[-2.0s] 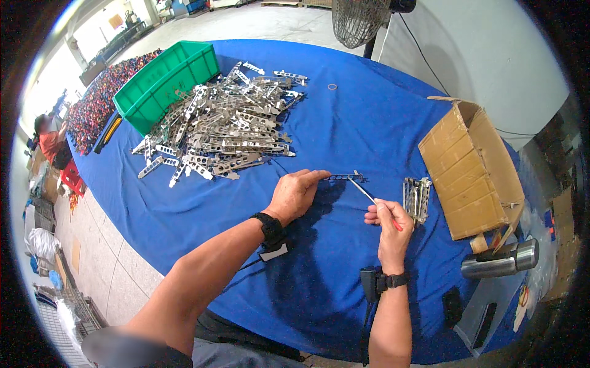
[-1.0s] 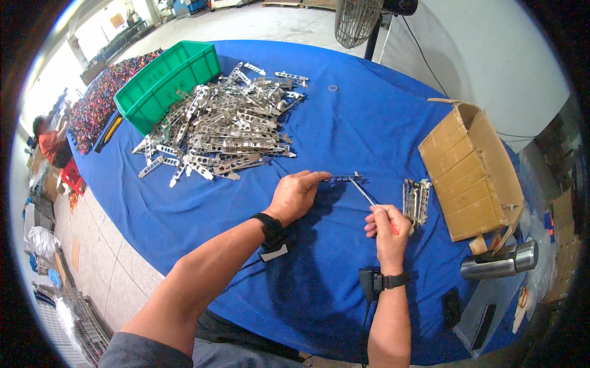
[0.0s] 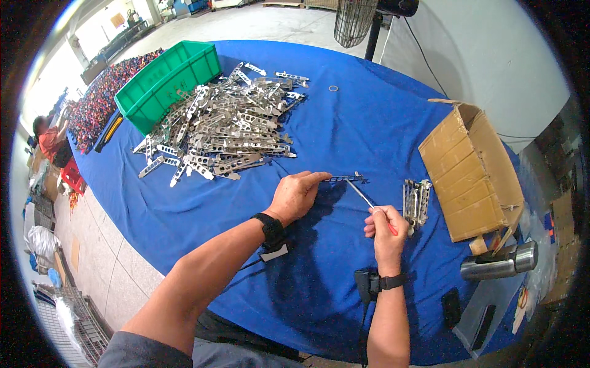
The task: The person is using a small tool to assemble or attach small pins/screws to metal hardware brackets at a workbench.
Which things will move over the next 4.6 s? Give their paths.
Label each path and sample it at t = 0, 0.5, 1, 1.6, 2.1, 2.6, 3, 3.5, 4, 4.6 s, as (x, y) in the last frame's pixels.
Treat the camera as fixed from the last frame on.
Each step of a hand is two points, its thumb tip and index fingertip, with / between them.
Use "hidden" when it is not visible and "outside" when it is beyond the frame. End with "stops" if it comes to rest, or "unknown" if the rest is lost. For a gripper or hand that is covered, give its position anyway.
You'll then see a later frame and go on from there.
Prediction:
thin metal tool with red handle: (372, 207) (372, 207) (371, 206) (370, 205) (365, 206) (362, 202) (359, 204) (363, 205) (369, 204) (370, 204)
right hand: (375, 208)/(368, 211) (374, 208)/(368, 211) (373, 208)/(368, 211) (373, 207)/(367, 211) (369, 207)/(363, 211) (365, 204)/(359, 207) (361, 205)/(356, 209) (364, 207)/(359, 209) (372, 207)/(366, 210) (372, 207)/(366, 211)

